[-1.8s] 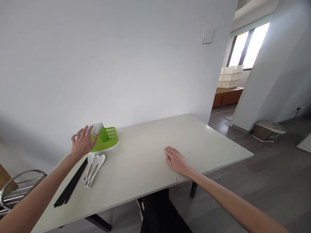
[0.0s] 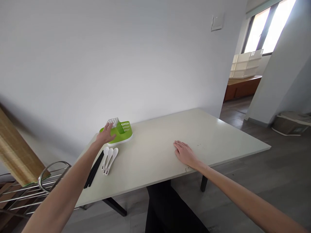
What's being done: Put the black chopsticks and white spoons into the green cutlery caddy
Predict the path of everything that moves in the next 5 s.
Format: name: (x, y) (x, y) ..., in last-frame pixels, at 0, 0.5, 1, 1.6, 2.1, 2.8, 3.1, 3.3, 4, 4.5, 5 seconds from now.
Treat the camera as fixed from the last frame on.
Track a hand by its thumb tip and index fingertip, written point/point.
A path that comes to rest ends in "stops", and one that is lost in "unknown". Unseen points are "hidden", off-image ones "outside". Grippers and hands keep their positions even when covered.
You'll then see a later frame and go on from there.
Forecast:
green cutlery caddy: (118, 131) (143, 123) (148, 123) stops
white spoon: (112, 160) (112, 160) (112, 160) (116, 152) (124, 151) (172, 139) (170, 146) stops
white spoon: (108, 159) hidden hidden hidden (119, 148) (166, 137) (166, 139) (166, 145) stops
white spoon: (105, 157) (105, 157) (105, 157) (107, 150) (113, 149) (160, 137) (163, 136) (161, 142) stops
pair of black chopsticks: (92, 171) (92, 171) (92, 171) (92, 171) (92, 171) (92, 171) (92, 171) (92, 171) (121, 154) (143, 146) (141, 152)
pair of black chopsticks: (94, 170) (94, 170) (94, 170) (94, 170) (94, 170) (94, 170) (94, 170) (94, 170) (122, 153) (144, 145) (144, 155)
pair of black chopsticks: (96, 170) (96, 170) (96, 170) (96, 170) (96, 170) (96, 170) (96, 170) (96, 170) (123, 153) (145, 145) (145, 155)
left hand: (115, 134)/(112, 122) (143, 123)/(140, 113) (143, 128)/(140, 116) (118, 159)/(117, 150) (128, 157)/(127, 149) (175, 144)/(174, 139) (167, 148)/(169, 142) (130, 152)/(130, 146) (123, 162)/(122, 155) (149, 154)/(145, 147) (142, 154)/(144, 148)
right hand: (177, 149)/(173, 143) (176, 147)/(172, 142) (177, 148)/(173, 142) (178, 149)/(174, 143) (178, 150)/(174, 145) (180, 147)/(177, 139) (181, 148)/(178, 140) (180, 149)/(177, 141) (180, 150)/(177, 143) stops

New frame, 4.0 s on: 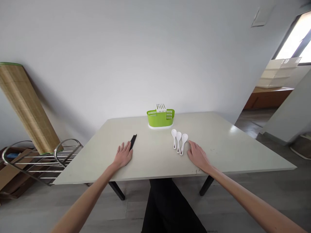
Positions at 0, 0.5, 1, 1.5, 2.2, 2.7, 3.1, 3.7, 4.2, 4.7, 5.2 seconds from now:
pair of black chopsticks: (132, 141) (155, 138) (153, 143) (153, 143) (139, 141) (135, 139) (145, 132) (166, 125) (164, 125) (161, 126) (154, 96)
pair of black chopsticks: (133, 141) (156, 138) (154, 147) stops
pair of black chopsticks: (134, 141) (157, 138) (156, 147) stops
left hand: (132, 150)/(131, 143) (158, 147)/(155, 139) (152, 146)/(153, 140) (152, 146)/(153, 140) (136, 144)/(139, 144) (130, 143)/(132, 143) (148, 130)/(145, 128) (167, 129)/(162, 127) (140, 125)/(140, 129) (143, 127)/(144, 132) (142, 127)/(144, 132)
right hand: (191, 149)/(189, 142) (191, 149)/(187, 142) (191, 149)/(187, 143) (191, 149)/(187, 144) (191, 149)/(187, 144) (191, 149)/(187, 144) (184, 135)/(182, 132) (163, 119)/(165, 124) (162, 123)/(164, 129) (162, 117)/(165, 125) (157, 84)/(159, 93)

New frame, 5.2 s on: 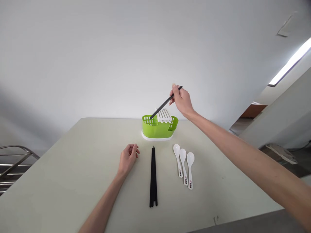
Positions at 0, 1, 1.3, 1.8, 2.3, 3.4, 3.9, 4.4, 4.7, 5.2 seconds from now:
pair of black chopsticks: (166, 102) (160, 117) (159, 118) (161, 112) stops
pair of black chopsticks: (152, 177) (152, 177) (152, 177) (152, 177) (152, 177) (139, 160) (144, 107) (156, 112) stops
left hand: (138, 144)/(138, 149) (140, 145)/(139, 150) (140, 145)/(140, 150) (140, 146)/(139, 151) (156, 162)/(150, 164) (134, 166)/(134, 170) (145, 106)/(137, 107) (157, 112)/(152, 113) (157, 115)/(155, 115) (156, 116)/(154, 116)
right hand: (174, 83)/(170, 96) (156, 104)/(160, 113) (153, 108)/(158, 114) (170, 107)/(171, 102) (213, 160)/(211, 157) (216, 165)/(211, 162) (215, 165)/(209, 163) (213, 163)/(208, 163) stops

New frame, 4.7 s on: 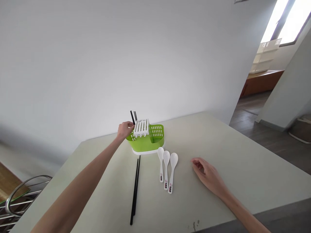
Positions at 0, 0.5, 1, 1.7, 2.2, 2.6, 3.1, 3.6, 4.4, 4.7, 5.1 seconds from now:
pair of black chopsticks: (136, 189) (136, 189) (136, 189) (136, 189) (114, 170) (107, 167) (112, 169) (120, 201) (94, 168) (103, 126) (128, 127)
left hand: (135, 126)/(134, 127) (134, 127)/(134, 128) (132, 126)/(132, 125) (135, 184)/(133, 183) (111, 174)/(113, 174) (114, 169)/(112, 166) (119, 173)/(119, 167) (126, 192)/(127, 187) (95, 163)/(99, 160) (108, 125)/(107, 127) (132, 130)/(130, 131)
right hand: (194, 164)/(192, 165) (193, 164)/(191, 165) (194, 165)/(192, 165) (195, 168)/(194, 166) (195, 169)/(196, 166) (196, 168)/(195, 166) (195, 167)/(195, 166) (141, 221)/(139, 210) (167, 207)/(159, 195) (199, 177)/(195, 173) (190, 185)/(188, 184)

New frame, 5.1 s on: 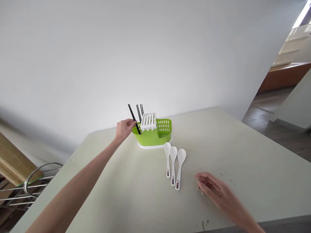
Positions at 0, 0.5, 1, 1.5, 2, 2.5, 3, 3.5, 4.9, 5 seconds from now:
white spoon: (180, 167) (180, 167) (180, 167) (181, 165) (174, 148) (136, 116) (129, 125) hidden hidden hidden
left hand: (138, 122)/(136, 123) (138, 121)/(136, 121) (116, 153)/(115, 149) (103, 177)/(103, 168) (101, 181)/(103, 170) (100, 183)/(103, 172) stops
right hand: (199, 182)/(196, 180) (200, 179)/(197, 180) (195, 181)/(195, 179) (183, 155)/(184, 156) (179, 135)/(176, 132) (136, 102)/(138, 103) (129, 122)/(129, 121) (130, 132)/(132, 131) (138, 125)/(138, 124) (139, 127)/(140, 125)

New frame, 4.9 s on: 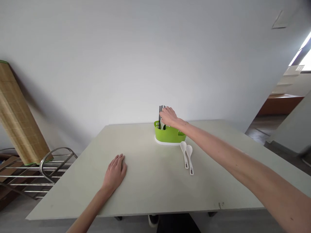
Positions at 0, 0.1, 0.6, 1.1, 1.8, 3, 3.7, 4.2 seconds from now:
white spoon: (190, 159) (190, 159) (190, 159) (190, 159) (190, 159) (191, 158) (180, 132) (159, 120)
right hand: (163, 119)/(162, 119) (163, 121)/(162, 120) (160, 126)/(162, 124) (161, 126)/(162, 128) (151, 120)/(156, 120) (191, 149)/(191, 147) (182, 119)/(177, 117) (159, 112)/(158, 114)

